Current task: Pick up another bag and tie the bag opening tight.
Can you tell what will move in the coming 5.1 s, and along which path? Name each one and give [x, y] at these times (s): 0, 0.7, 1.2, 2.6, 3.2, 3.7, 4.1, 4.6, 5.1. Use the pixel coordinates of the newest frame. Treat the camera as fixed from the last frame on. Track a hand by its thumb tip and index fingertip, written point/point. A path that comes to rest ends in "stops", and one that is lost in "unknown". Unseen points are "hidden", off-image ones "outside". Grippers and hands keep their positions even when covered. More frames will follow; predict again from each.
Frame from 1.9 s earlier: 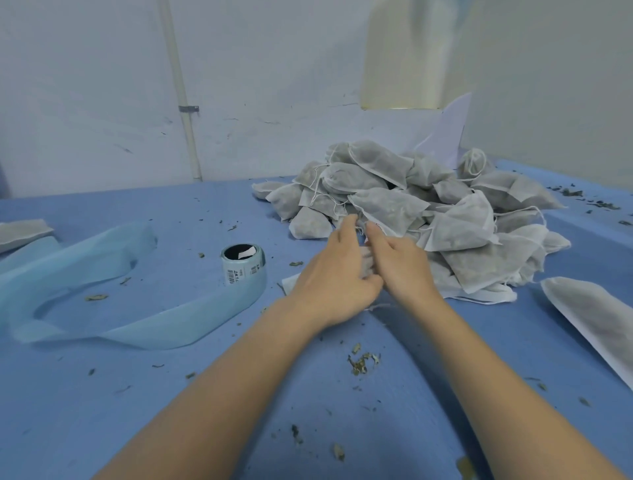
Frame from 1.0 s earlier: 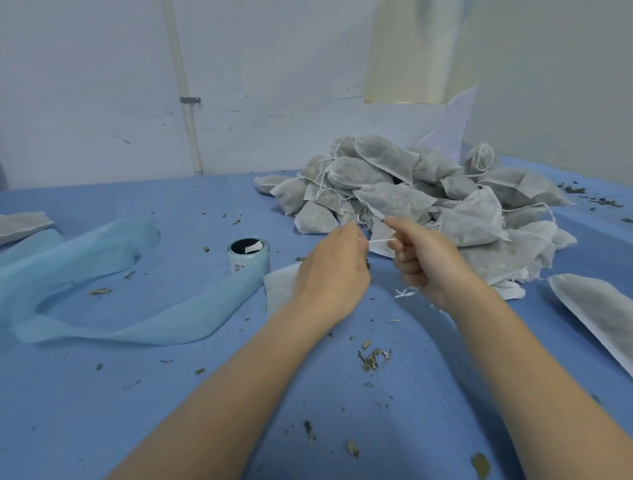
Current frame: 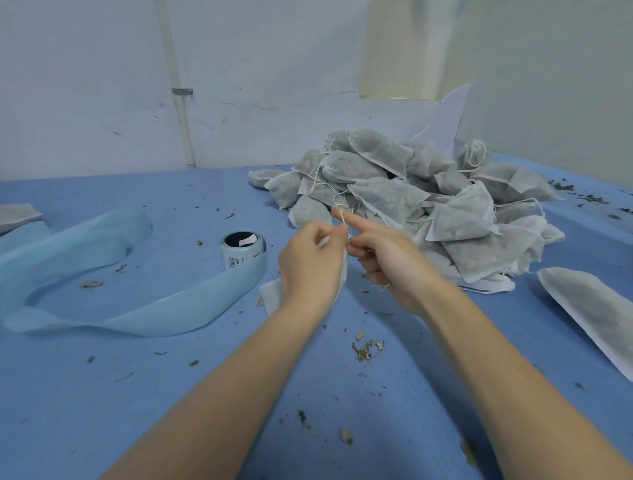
white drawstring herb bag: [307, 280] [310, 284] [286, 285] [293, 278] [351, 298] [363, 260] [347, 261] [335, 252] [333, 244]
left hand: [342, 223]/[344, 235] [327, 228]/[341, 237] [338, 229]/[339, 236] [341, 227]/[336, 234] [314, 213]/[321, 216] [359, 228]/[351, 245] [336, 239]/[336, 249] [338, 241]/[334, 247] [343, 239]/[340, 241]
right hand: [354, 245]/[327, 212] [338, 246]/[333, 255] [347, 235]/[346, 245] [351, 228]/[349, 233] [347, 222]/[350, 230] [397, 208]/[392, 211] [352, 231]/[353, 231] [346, 237]/[345, 237] [341, 230]/[338, 231]

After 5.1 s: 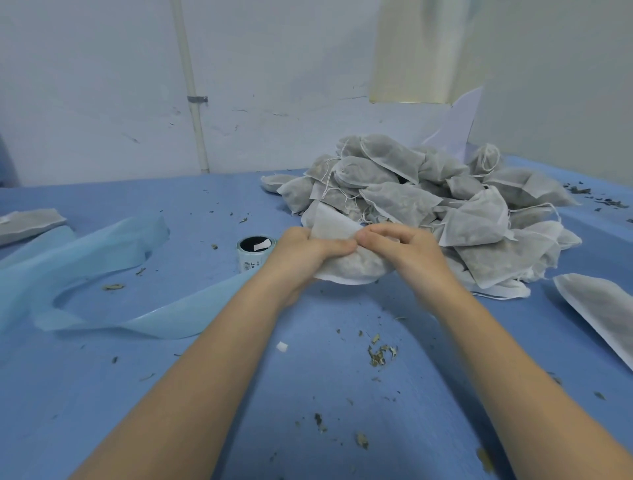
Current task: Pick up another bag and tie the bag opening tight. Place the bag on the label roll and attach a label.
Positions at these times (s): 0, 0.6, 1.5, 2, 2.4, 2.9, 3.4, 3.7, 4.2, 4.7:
white drawstring herb bag: [346, 249] [247, 204] [282, 209] [283, 212] [284, 212] [283, 213] [275, 212] [300, 205] [319, 218] [323, 220]
label roll with blue backing strip: [256, 254] [256, 254] [283, 253] [290, 258] [292, 258] [290, 259] [286, 250] stops
white barcode label: hidden hidden hidden [292, 260] [295, 260] [291, 261] [271, 282] [303, 228] [328, 226] [325, 220]
left hand: [357, 244]/[353, 246] [240, 205]/[231, 208] [267, 203]/[252, 197] [266, 210]/[253, 204] [265, 211]/[252, 208] [264, 212]/[253, 210] [258, 208]/[246, 210] [299, 213]/[287, 201] [336, 236]/[326, 214] [328, 209]/[320, 216]
right hand: [354, 235]/[352, 236] [288, 276]/[293, 236] [245, 268]/[277, 237] [286, 267]/[297, 259] [289, 261]/[299, 257] [288, 261]/[303, 268] [261, 289]/[278, 278] [297, 226]/[309, 224] [317, 216]/[340, 188] [319, 214]/[325, 197]

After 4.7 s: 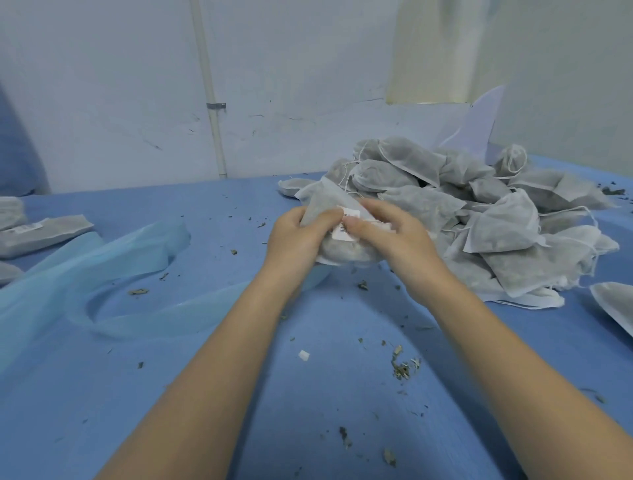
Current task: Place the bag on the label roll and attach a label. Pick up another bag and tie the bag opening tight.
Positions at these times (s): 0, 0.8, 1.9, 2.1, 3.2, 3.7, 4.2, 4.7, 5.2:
white drawstring herb bag: [417, 244] [417, 244] [414, 240] [401, 243] [374, 277] [370, 291] [353, 284] [338, 288] [333, 297]
right hand: [341, 220]/[346, 203] [259, 156]/[225, 187] [451, 211]/[424, 234] [434, 217]/[414, 229] [408, 229]/[395, 257] [433, 217]/[432, 227] [425, 239]/[432, 250] [406, 252]/[378, 230] [391, 262]/[372, 250]

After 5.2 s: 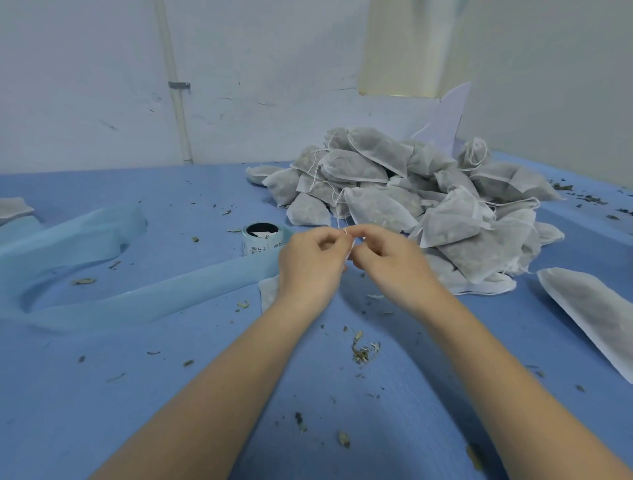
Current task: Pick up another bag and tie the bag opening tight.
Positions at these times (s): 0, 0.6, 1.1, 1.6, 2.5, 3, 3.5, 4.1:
white drawstring herb bag: [297, 284] [305, 289] [289, 285] [290, 287] [300, 284] [352, 301] [372, 260] [347, 251]
left hand: [348, 234]/[358, 242] [352, 238]/[364, 245] [346, 232]/[353, 238] [350, 235]/[353, 231] [343, 219]/[349, 220] [324, 219]/[326, 222] [354, 245]/[352, 247] [337, 225]/[332, 235]
right hand: [355, 249]/[336, 237] [353, 244]/[349, 255] [356, 236]/[352, 240] [358, 235]/[361, 236] [348, 221]/[347, 227] [352, 221]/[356, 223] [407, 204]/[408, 204] [343, 246]/[347, 247]

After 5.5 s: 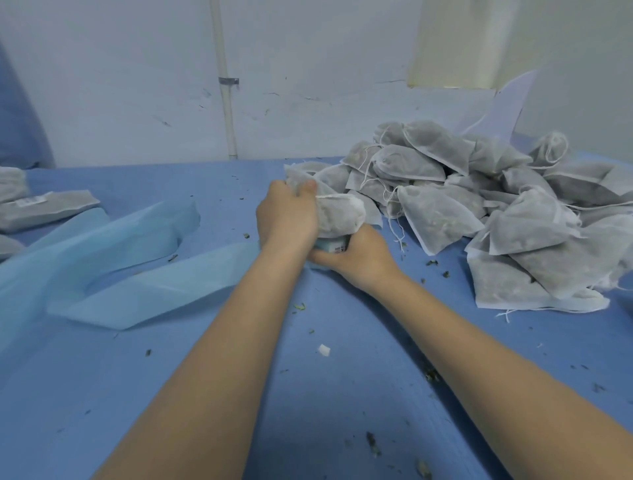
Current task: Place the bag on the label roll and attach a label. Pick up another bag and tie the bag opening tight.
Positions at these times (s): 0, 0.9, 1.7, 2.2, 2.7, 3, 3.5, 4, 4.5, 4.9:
white drawstring herb bag: [326, 208] [322, 214] [324, 215] [348, 197] [379, 205] [387, 209] [381, 202] [206, 98] hidden hidden
white barcode label: hidden [336, 254] [322, 275] [357, 222] [381, 207] [387, 209] [370, 198] [204, 92] hidden hidden
left hand: [302, 176]/[298, 190] [293, 185]/[287, 200] [295, 188]/[285, 200] [344, 178]/[343, 180] [372, 184]/[380, 181] [402, 217]/[391, 193] [367, 172]/[374, 194] [280, 149]/[304, 141] [380, 190]/[410, 203] [432, 240]/[427, 223]
right hand: [300, 253]/[322, 223] [332, 252]/[342, 234] [311, 280]/[323, 278] [351, 214]/[364, 214] [373, 196]/[392, 184] [390, 186]/[390, 179] [374, 204]/[399, 164] [292, 140]/[286, 135] [372, 172]/[348, 188] [483, 213]/[469, 211]

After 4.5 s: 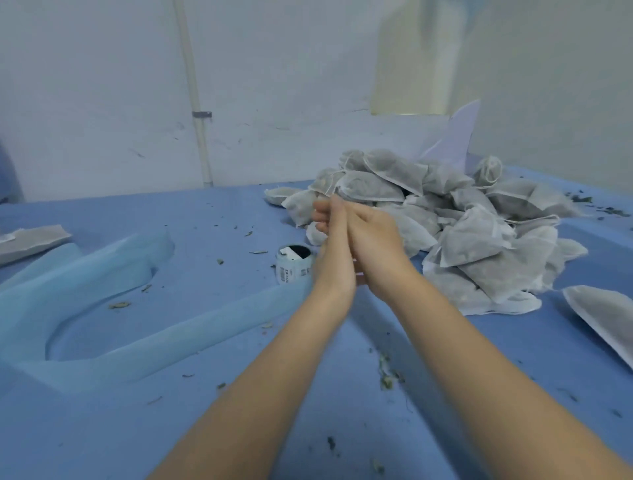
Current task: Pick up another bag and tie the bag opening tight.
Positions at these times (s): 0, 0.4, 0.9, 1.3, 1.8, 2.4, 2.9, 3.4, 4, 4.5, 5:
white drawstring herb bag: [408, 230] [408, 230] [427, 228] [400, 261] [373, 285] [351, 301] [354, 317] [348, 322] [348, 326] stops
left hand: [339, 216]/[366, 226] [392, 256]/[388, 242] [413, 234]/[412, 225] [360, 249]/[381, 237] [415, 274]/[389, 224] [415, 260]/[406, 269] [378, 249]/[379, 251] [376, 248]/[377, 256] [362, 248]/[374, 255] [383, 250]/[390, 258] [373, 246]/[379, 256]
right hand: [329, 200]/[310, 215] [430, 231]/[418, 231] [451, 223]/[437, 223] [426, 226]/[406, 240] [404, 244]/[434, 282] [416, 236]/[429, 279] [402, 254]/[383, 240] [386, 263]/[361, 239] [376, 256]/[397, 248] [380, 258]/[392, 274] [383, 253]/[385, 261]

